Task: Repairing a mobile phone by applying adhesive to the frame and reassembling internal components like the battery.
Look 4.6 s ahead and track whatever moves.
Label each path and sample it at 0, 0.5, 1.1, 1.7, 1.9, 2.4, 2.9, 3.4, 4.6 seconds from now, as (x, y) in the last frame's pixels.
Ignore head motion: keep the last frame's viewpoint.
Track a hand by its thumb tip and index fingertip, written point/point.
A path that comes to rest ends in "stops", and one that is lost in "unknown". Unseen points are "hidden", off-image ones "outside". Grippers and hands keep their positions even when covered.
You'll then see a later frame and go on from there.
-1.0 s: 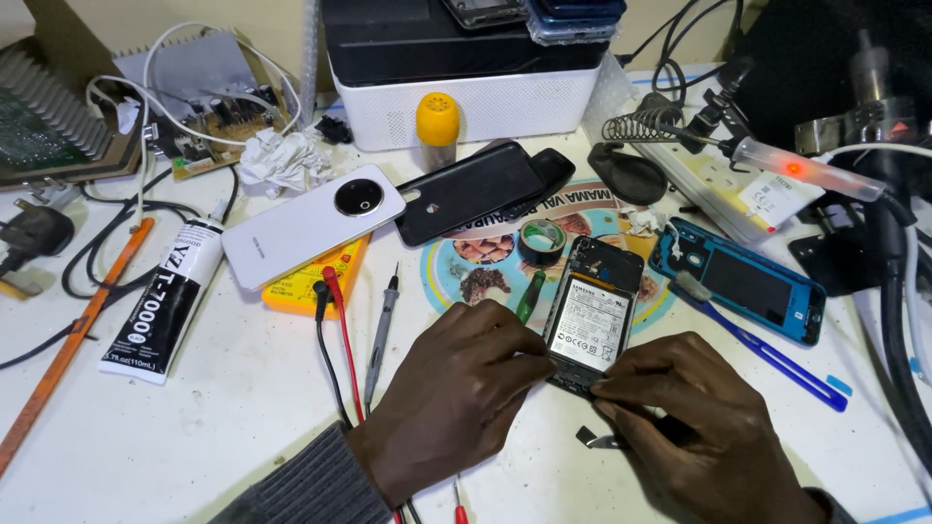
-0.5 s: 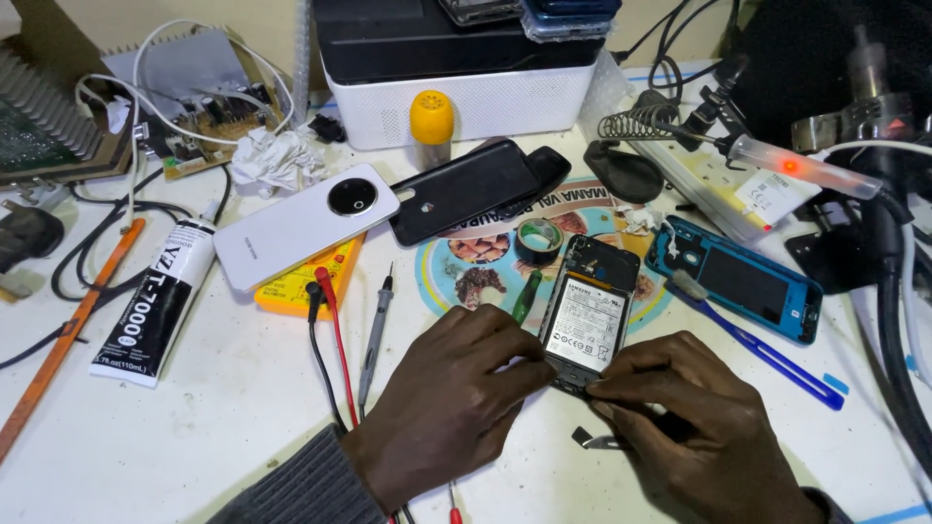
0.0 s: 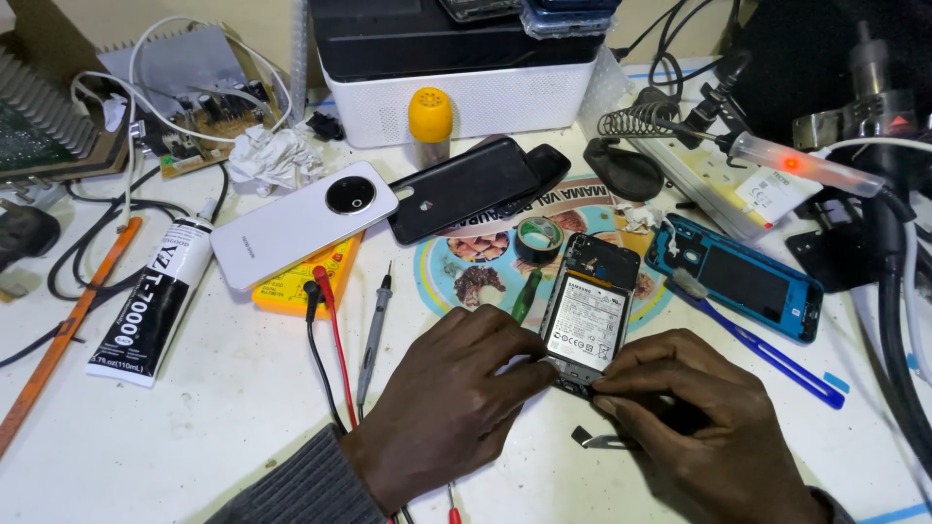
small black phone speaker cover: (574, 380) (573, 379) (570, 382) (571, 380) (571, 375) (576, 375) (575, 372) (582, 373) (588, 366)
left hand: (541, 383)/(553, 373) (537, 385)/(554, 372) (543, 369)/(561, 361) (542, 369)/(565, 367) (543, 370)/(564, 360) (543, 367)/(561, 362) (546, 361)/(566, 349) (542, 361)/(568, 353) (528, 362)/(568, 354)
right hand: (599, 406)/(597, 389) (598, 405)/(594, 382) (593, 416)/(586, 385) (577, 420)/(566, 373) (597, 409)/(594, 368) (598, 394)/(603, 375) (598, 398)/(595, 349) (589, 392)/(578, 356) (588, 394)/(576, 347)

